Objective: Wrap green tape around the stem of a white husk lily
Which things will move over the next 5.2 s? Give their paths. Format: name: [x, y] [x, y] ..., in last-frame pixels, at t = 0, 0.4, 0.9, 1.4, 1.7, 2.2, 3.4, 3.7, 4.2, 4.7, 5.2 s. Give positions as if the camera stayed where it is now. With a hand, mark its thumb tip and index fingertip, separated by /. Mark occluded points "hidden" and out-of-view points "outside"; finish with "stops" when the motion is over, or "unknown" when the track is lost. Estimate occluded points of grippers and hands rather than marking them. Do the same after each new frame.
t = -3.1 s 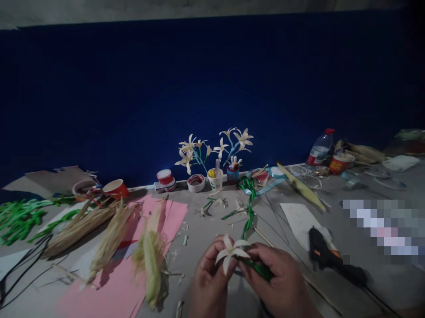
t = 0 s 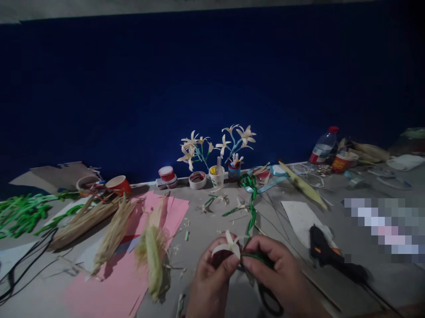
white husk lily: [230, 248] [232, 247] [233, 247] [233, 246] [233, 246] [235, 252] [237, 245] [234, 244] [236, 245] [237, 242] [233, 243]
long green tape: [255, 257] [254, 256] [256, 258] [258, 261] [258, 261] [259, 262] [257, 267] [256, 266] [257, 258] stops
left hand: [235, 258]/[234, 246] [238, 258]/[237, 248] [237, 258]/[234, 243] [237, 257]/[237, 243] [238, 260]/[239, 248] [242, 264]/[246, 249] [240, 251]/[236, 253] [238, 249]/[233, 257] [235, 249]/[232, 252] [239, 253]/[232, 248] [237, 253]/[233, 250]
right hand: [243, 259]/[250, 269] [242, 256]/[253, 263] [244, 259]/[248, 264] [244, 262]/[242, 260] [244, 262]/[244, 262] [245, 268]/[247, 270] [248, 256]/[248, 269] [245, 259]/[244, 267] [240, 257]/[242, 258] [243, 258]/[249, 267] [245, 260]/[249, 263]

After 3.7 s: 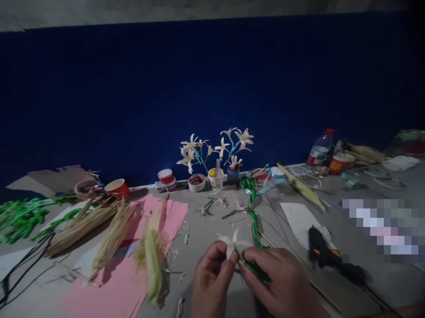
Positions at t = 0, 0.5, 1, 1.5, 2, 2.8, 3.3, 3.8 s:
left hand: [237, 252]/[233, 260] [235, 251]/[232, 254] [238, 255]/[232, 250] [237, 255]/[233, 253] [238, 257]/[233, 254] [236, 257]/[238, 251] [238, 254]/[234, 249] [241, 257]/[240, 255]
right hand: [245, 261]/[243, 269] [240, 260]/[242, 260] [242, 260]/[248, 269] [244, 262]/[249, 265] [243, 262]/[247, 265] [236, 260]/[244, 265] [243, 259]/[244, 266] [248, 265]/[244, 267]

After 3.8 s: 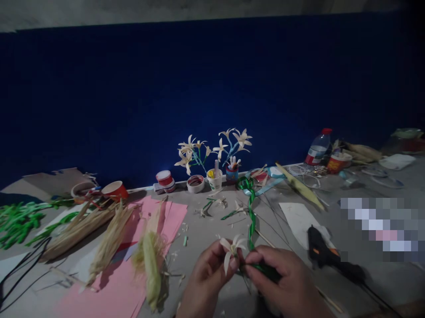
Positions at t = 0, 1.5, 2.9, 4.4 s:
left hand: [240, 259]/[239, 256] [239, 260]/[236, 256] [236, 256]/[232, 256] [237, 257]/[231, 249]
right hand: [247, 267]/[244, 268] [248, 262]/[247, 268] [250, 268]/[241, 270] [245, 258]/[247, 270]

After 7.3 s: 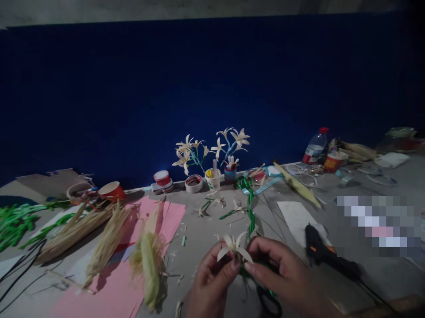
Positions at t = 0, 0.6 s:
left hand: [239, 261]/[237, 249] [243, 267]/[242, 260]
right hand: [246, 264]/[252, 268] [248, 275]/[254, 277]

